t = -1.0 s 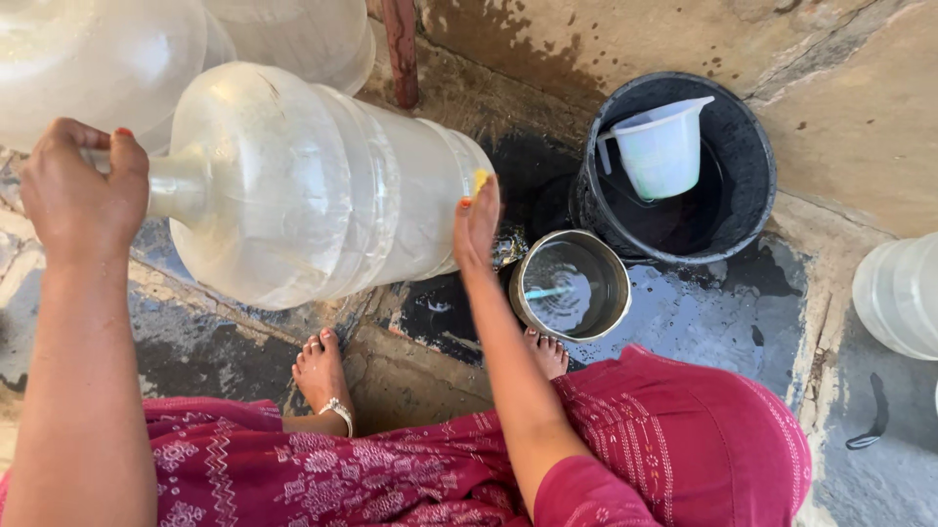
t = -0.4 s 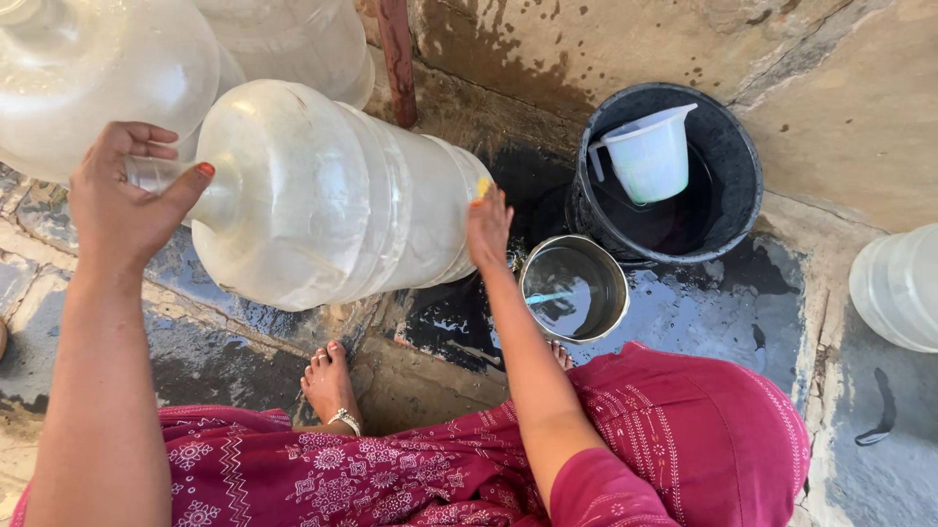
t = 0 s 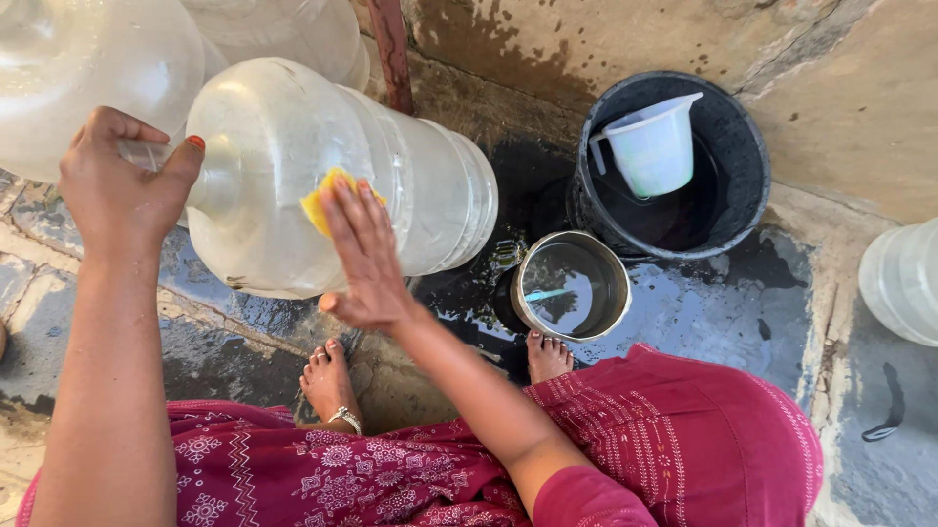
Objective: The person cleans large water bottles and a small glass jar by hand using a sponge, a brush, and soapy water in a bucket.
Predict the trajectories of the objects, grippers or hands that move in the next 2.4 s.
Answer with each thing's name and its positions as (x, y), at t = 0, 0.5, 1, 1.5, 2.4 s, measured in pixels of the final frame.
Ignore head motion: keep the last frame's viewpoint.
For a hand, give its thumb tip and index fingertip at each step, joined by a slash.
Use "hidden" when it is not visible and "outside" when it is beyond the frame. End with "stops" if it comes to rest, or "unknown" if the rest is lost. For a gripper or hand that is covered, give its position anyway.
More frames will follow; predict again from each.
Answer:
yellow sponge: (331, 199) (451, 181) (503, 220) (501, 210) (283, 172)
left hand: (191, 148)/(153, 150) (189, 149)/(148, 154) (181, 162)/(147, 159) (201, 168)/(146, 152) (214, 136)/(174, 129)
right hand: (337, 295)/(350, 200) (454, 209)/(463, 175) (500, 222)/(499, 211) (524, 212)/(502, 196) (238, 305)/(247, 199)

